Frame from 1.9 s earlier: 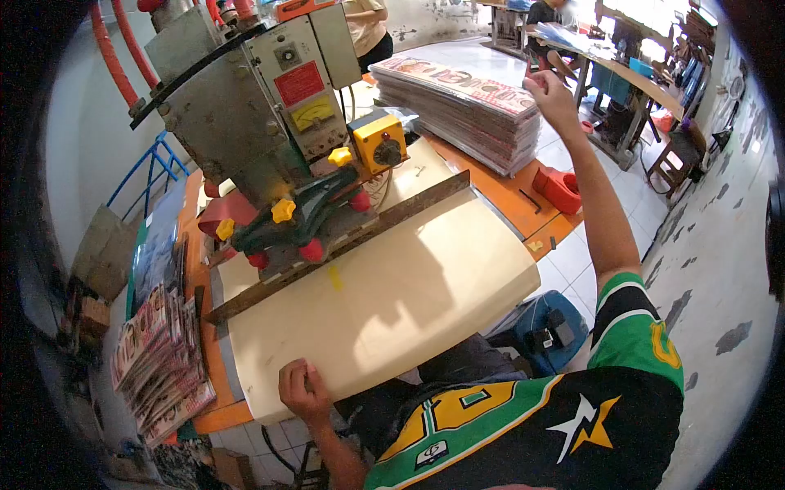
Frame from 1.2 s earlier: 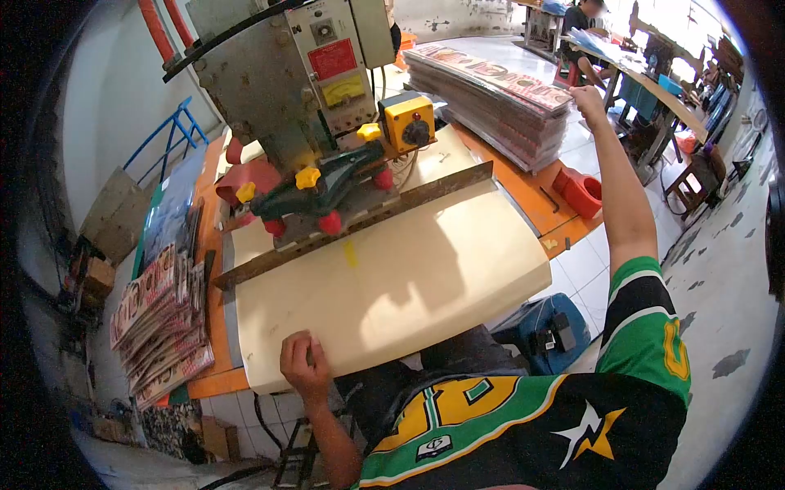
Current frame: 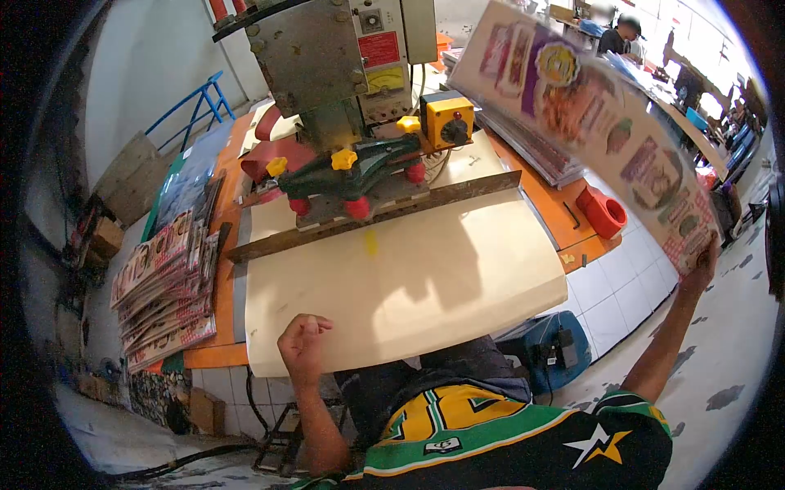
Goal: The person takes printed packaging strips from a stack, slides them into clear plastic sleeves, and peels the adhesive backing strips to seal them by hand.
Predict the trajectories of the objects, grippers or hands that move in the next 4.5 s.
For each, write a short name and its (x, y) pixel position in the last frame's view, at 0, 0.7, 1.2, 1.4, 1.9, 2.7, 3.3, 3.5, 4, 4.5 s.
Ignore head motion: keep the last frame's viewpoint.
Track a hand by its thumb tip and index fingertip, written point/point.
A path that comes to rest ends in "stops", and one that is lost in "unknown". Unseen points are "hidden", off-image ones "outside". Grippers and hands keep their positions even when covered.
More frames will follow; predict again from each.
printed packaging strip in clear plastic sleeve: (595, 122) (406, 254) (397, 259) (401, 272) (397, 277) (398, 268) (404, 302) (404, 306) (402, 303) (397, 280)
left hand: (313, 319)/(323, 325) (244, 304)/(238, 290) (248, 300)/(248, 293) (266, 308)/(262, 301) (251, 309)/(252, 303) (232, 307)/(232, 304) (232, 294)/(236, 292) (232, 295)/(239, 298) (247, 290)/(253, 294) (275, 302)/(258, 282)
right hand: (712, 243)/(708, 227) (579, 200)/(567, 188) (551, 212)/(541, 203) (535, 228)/(530, 220) (534, 222)/(528, 219) (548, 206)/(542, 202) (545, 218)/(533, 209) (536, 215)/(521, 210) (521, 213)/(512, 217) (514, 235)/(516, 223)

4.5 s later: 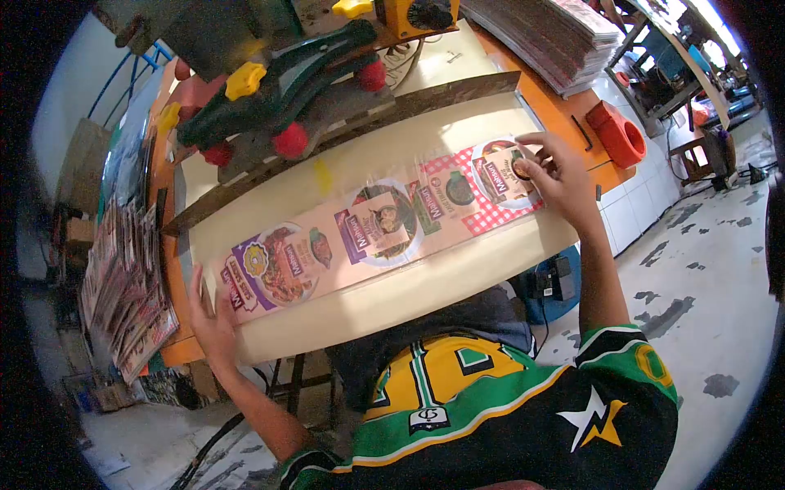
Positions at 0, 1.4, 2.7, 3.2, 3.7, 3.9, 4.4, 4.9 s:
printed packaging strip in clear plastic sleeve: (365, 227) (372, 233) (364, 235) (355, 241) (352, 238) (350, 229) (348, 194) (346, 194)
left hand: (223, 289)/(198, 268) (251, 313)/(229, 290) (244, 310)/(224, 291) (243, 311)/(221, 289) (246, 308)/(225, 289) (240, 302)/(220, 283) (233, 280)/(207, 258) (236, 279)/(208, 254)
right hand: (523, 165)/(524, 147) (521, 195)/(518, 160) (519, 191)/(517, 161) (517, 191)/(513, 162) (517, 190)/(513, 159) (513, 182)/(509, 151) (506, 157)/(503, 128) (504, 157)/(501, 126)

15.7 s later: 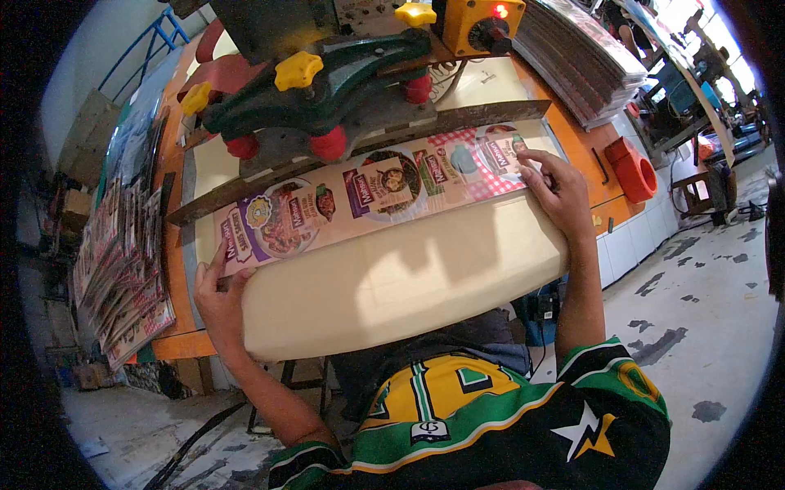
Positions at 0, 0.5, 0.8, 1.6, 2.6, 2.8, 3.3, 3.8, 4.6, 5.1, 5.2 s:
left hand: (252, 268)/(223, 240) (251, 266)/(223, 237) (227, 248)/(219, 225) (225, 235)/(221, 221) (222, 244)/(220, 221) (222, 241)/(219, 220) (223, 236)/(218, 222) (221, 238)/(206, 230) (209, 243)/(202, 237) stops
right hand: (524, 171)/(526, 156) (529, 169)/(528, 152) (528, 150)/(524, 136) (517, 148)/(516, 134) (519, 148)/(516, 135) (520, 147)/(517, 135) (519, 147)/(518, 138) (520, 148)/(518, 130) (527, 147)/(524, 138) stops

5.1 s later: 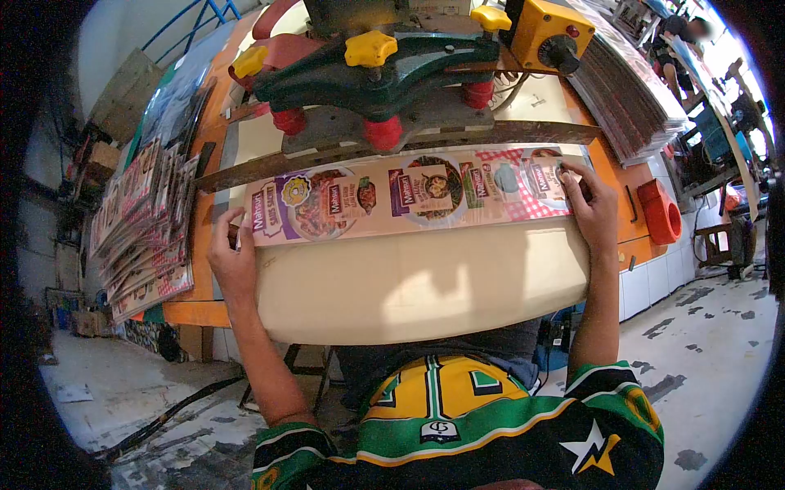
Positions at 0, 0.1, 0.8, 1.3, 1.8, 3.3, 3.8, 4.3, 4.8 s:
printed packaging strip in clear plastic sleeve: (407, 194) (407, 193) (407, 199) (412, 208) (419, 206) (420, 210) (427, 209) (428, 209) (424, 202)
left hand: (246, 220)/(240, 211) (247, 220)/(240, 212) (238, 220)/(240, 212) (226, 231)/(225, 218) (222, 241)/(206, 226) (211, 240)/(190, 229) (211, 242)/(191, 229) (210, 241)/(190, 227) (215, 235)/(194, 222)
right hand: (567, 175)/(566, 166) (567, 176)/(567, 166) (572, 173)/(570, 152) (597, 187)/(587, 160) (621, 188)/(613, 150) (621, 198)/(603, 179) (619, 198)/(598, 180) (616, 199)/(595, 181) (610, 199)/(594, 179)

